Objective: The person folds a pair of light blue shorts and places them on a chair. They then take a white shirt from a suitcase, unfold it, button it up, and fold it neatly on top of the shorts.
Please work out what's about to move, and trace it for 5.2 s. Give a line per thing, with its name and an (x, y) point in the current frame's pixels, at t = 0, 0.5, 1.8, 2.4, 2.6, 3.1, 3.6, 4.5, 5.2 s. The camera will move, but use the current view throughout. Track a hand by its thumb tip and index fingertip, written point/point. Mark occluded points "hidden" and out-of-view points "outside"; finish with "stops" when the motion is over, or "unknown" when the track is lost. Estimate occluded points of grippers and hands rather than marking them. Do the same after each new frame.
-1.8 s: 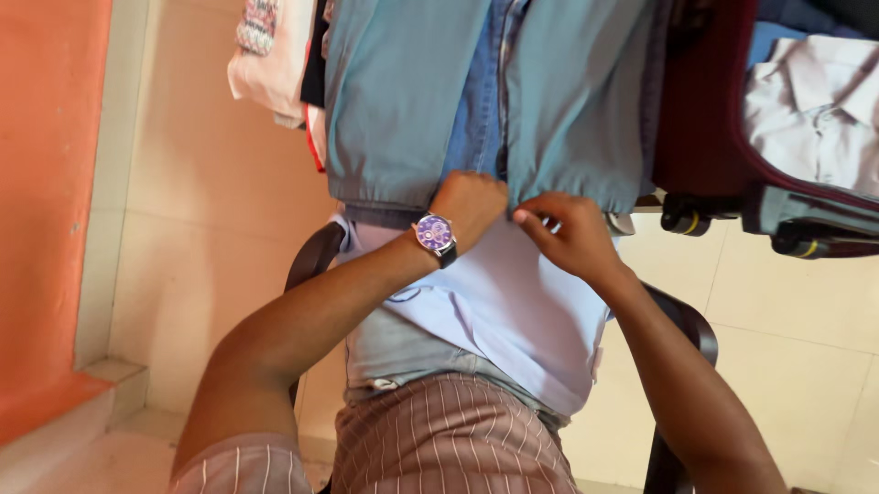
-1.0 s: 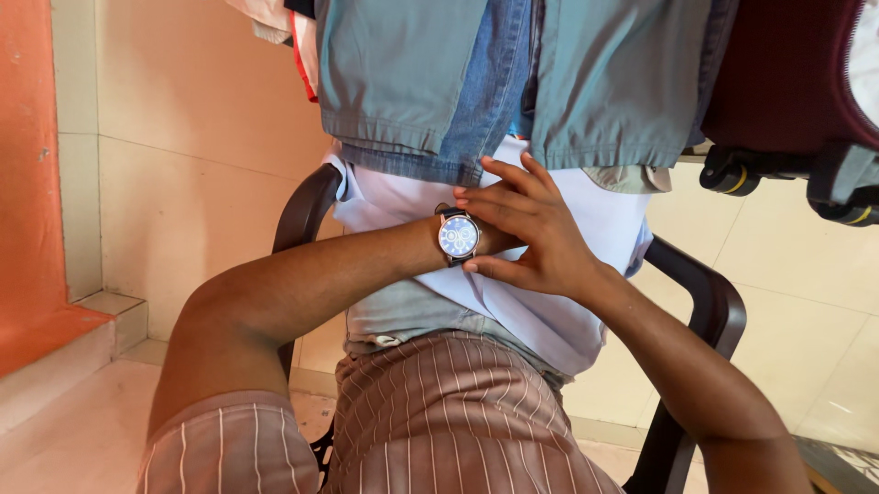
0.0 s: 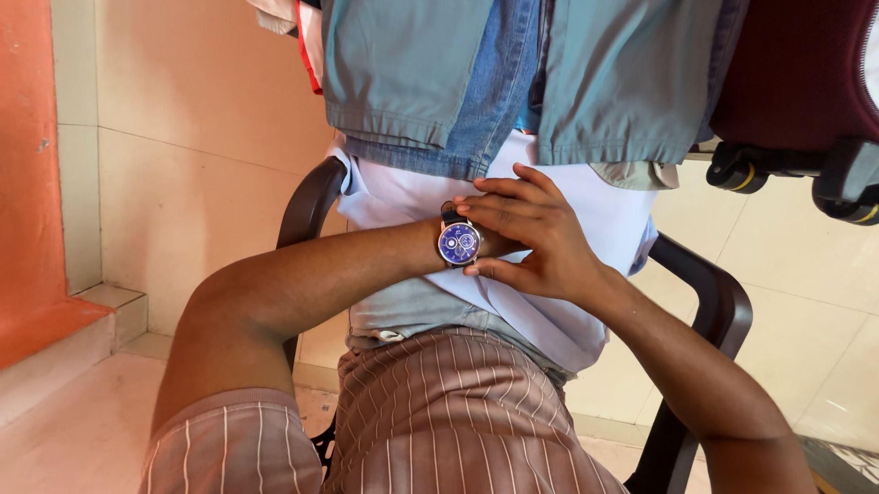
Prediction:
teal-grey trousers: (556, 55) (556, 55) (581, 37) (627, 17) (607, 9) outside outside outside outside
left hand: (538, 239)/(551, 223) (540, 240)/(550, 225) (533, 134)/(546, 124) (562, 119)/(577, 104) (548, 162)/(552, 157) (556, 146)/(552, 135) (516, 168)/(542, 126) (464, 88)/(470, 70) (507, 91)/(510, 63)
right hand: (468, 276)/(462, 213) (465, 273)/(460, 210) (626, 161)/(631, 112) (662, 122)/(653, 117) (619, 144)/(632, 141) (643, 140)/(675, 75) (676, 142)/(689, 147) (573, 202)/(604, 119) (584, 171)/(612, 119)

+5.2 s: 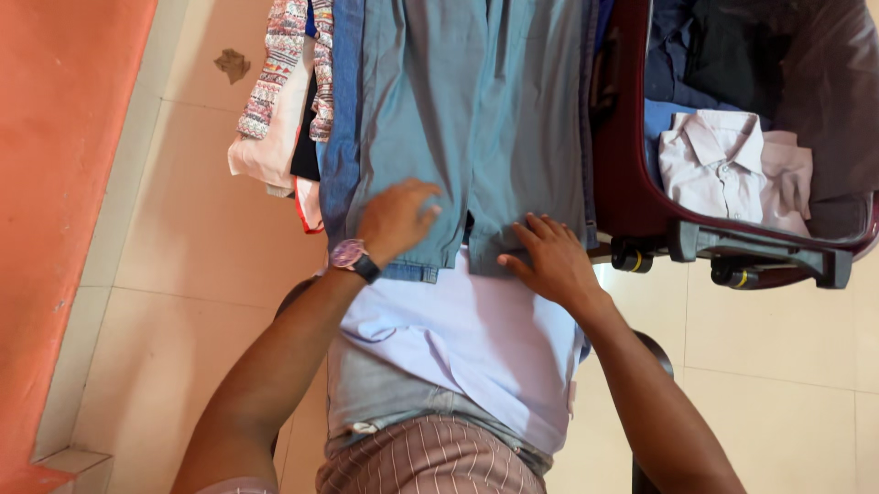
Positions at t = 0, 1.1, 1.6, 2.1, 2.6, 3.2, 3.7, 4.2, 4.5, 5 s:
white button-up shirt: (728, 169) (728, 169) (728, 169) (728, 169) (728, 169) (721, 177) (717, 184) (723, 163) (753, 142) (766, 31)
left hand: (435, 212)/(435, 196) (383, 186)/(365, 150) (438, 264)/(447, 207) (525, 207)/(527, 168) (537, 208)/(524, 174) stops
right hand: (502, 261)/(515, 224) (508, 268)/(511, 221) (495, 249)/(492, 204) (515, 272)/(519, 226) (571, 190)/(582, 148) (692, 164)/(696, 107) (704, 152)/(706, 132) (744, 127)/(768, 121) (816, 108)/(844, 95) (738, 38)/(762, 16)

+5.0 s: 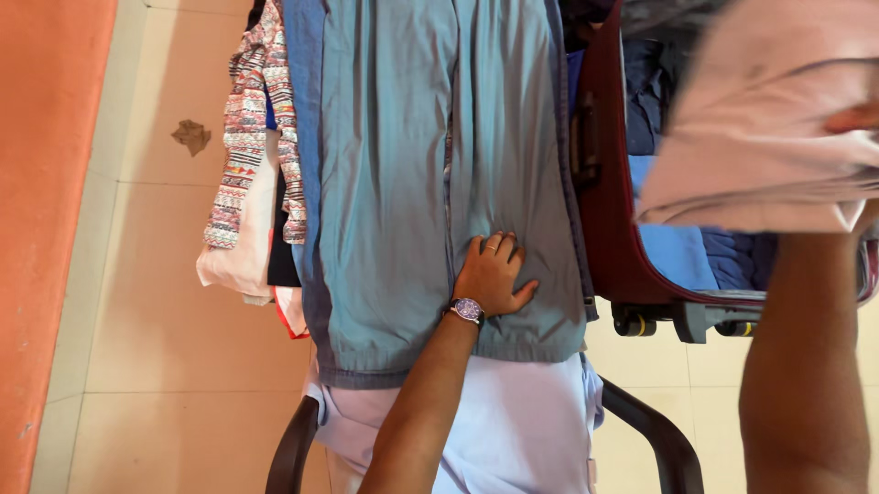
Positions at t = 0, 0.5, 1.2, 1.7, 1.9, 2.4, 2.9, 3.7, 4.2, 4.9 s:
white button-up shirt: (762, 123) (431, 206) (454, 138) (449, 139) (449, 137) (430, 168) (460, 216) (469, 239) (471, 243) (486, 259)
left hand: (533, 284)/(518, 248) (539, 281)/(522, 244) (537, 279)/(522, 242) (537, 281)/(522, 245) (537, 280)/(522, 245) (527, 283)/(510, 250) (478, 356)/(474, 339) (415, 267)/(406, 248) (410, 259)/(398, 245) (433, 273)/(436, 243)
right hand: (729, 120)/(754, 97) (431, 220)/(433, 200) (529, 86)/(531, 53) (481, 127)/(474, 67) (477, 116)/(472, 77) (463, 173)/(442, 146) (499, 351)/(475, 320) (532, 290)/(542, 254) (537, 290)/(525, 266) (547, 288)/(556, 266)

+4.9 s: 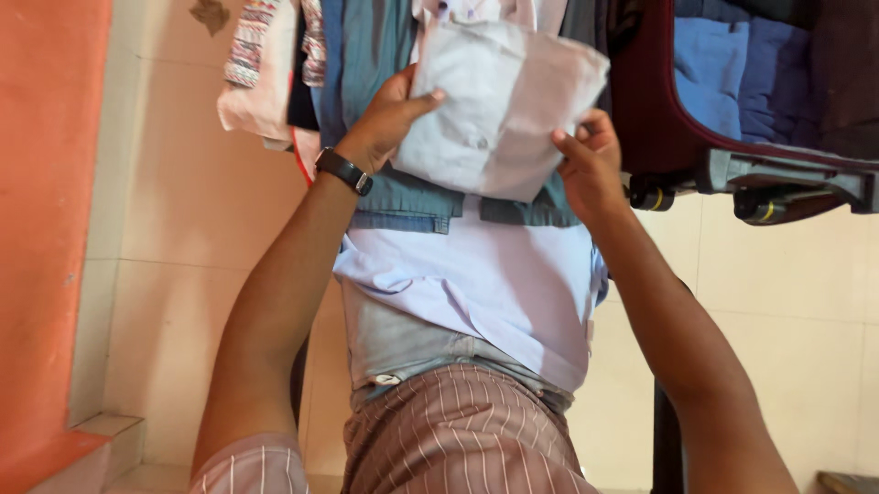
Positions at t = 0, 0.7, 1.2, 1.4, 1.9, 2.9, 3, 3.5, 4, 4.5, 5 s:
white button-up shirt: (494, 89) (458, 176) (464, 171) (464, 157) (459, 164) (462, 133) (465, 127) (465, 112) (468, 122) (463, 127) (461, 119)
left hand: (441, 91)/(446, 69) (376, 330)/(395, 306) (438, 275)/(410, 244) (433, 276)/(412, 248) (425, 239)/(403, 243) (431, 197)/(430, 208) (415, 190)/(410, 191) outside (350, 37)/(311, 19) (421, 49)/(408, 29) (389, 18)/(387, 5)
right hand: (553, 130)/(565, 113) (510, 350)/(487, 314) (490, 280)/(478, 258) (460, 284)/(445, 263) (453, 278)/(445, 269) (451, 220)/(440, 206) (445, 196)/(436, 192) (418, 182)/(425, 143) (416, 184)/(424, 145) (412, 257)/(434, 222) (432, 261)/(450, 259)

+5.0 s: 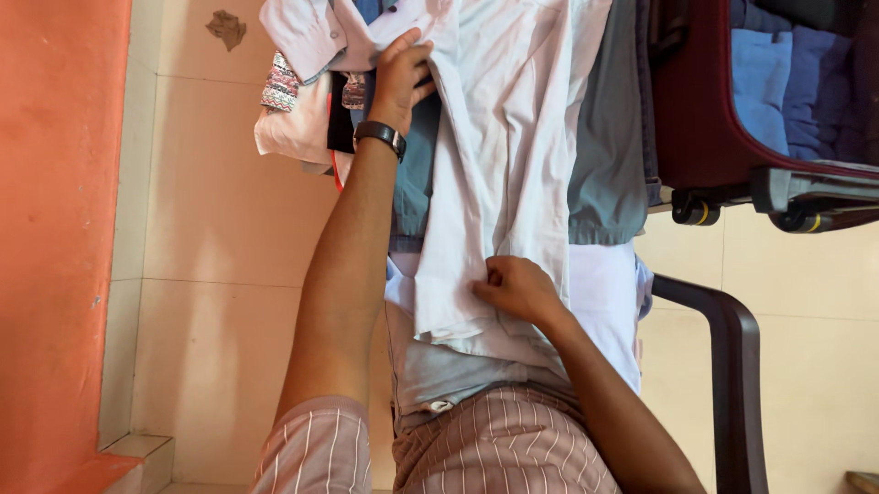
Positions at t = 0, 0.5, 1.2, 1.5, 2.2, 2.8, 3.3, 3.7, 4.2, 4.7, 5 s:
white button-up shirt: (501, 144) (483, 164) (483, 169) (478, 160) (479, 164) (483, 140) (469, 147) (486, 153) (509, 166) (507, 168) (510, 162)
left hand: (425, 45)/(420, 29) (328, 34)/(357, 31) (469, 97)/(462, 83) (541, 208)/(520, 198) (515, 188)/(513, 183) (572, 105)/(570, 89) (624, 200)/(622, 183) (542, 252)/(505, 225) (598, 297)/(611, 291) (483, 216)/(473, 193) (487, 243)/(486, 212)
right hand: (474, 288)/(491, 284) (410, 378)/(384, 359) (498, 308)/(514, 290) (541, 308)/(566, 302) (594, 271)/(593, 278) (628, 269)/(624, 227) outside (769, 208)/(808, 178) (590, 301)/(633, 225) (583, 312)/(611, 316) (614, 311)/(623, 305)

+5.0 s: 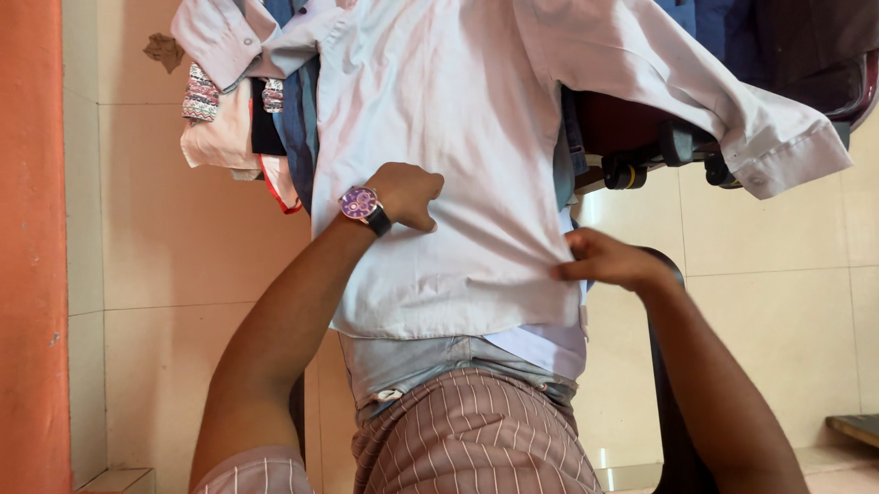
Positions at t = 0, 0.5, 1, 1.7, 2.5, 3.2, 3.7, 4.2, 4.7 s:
white button-up shirt: (439, 144) (443, 148) (433, 142) (406, 157) (491, 265) (682, 167) (526, 177) (443, 35) outside
left hand: (429, 228)/(426, 197) (375, 130)/(345, 103) (316, 83)/(306, 64) (466, 152)/(462, 138) (495, 216)/(495, 161) (491, 186)/(498, 168) (266, 151)/(253, 176) outside (350, 118)/(350, 86)
right hand: (557, 278)/(566, 271) (549, 252)/(580, 262) (538, 134)/(542, 113) (459, 266)/(430, 226) (494, 235)/(486, 154) (694, 191)/(701, 135) (764, 201)/(741, 180) outside (493, 138)/(486, 99)

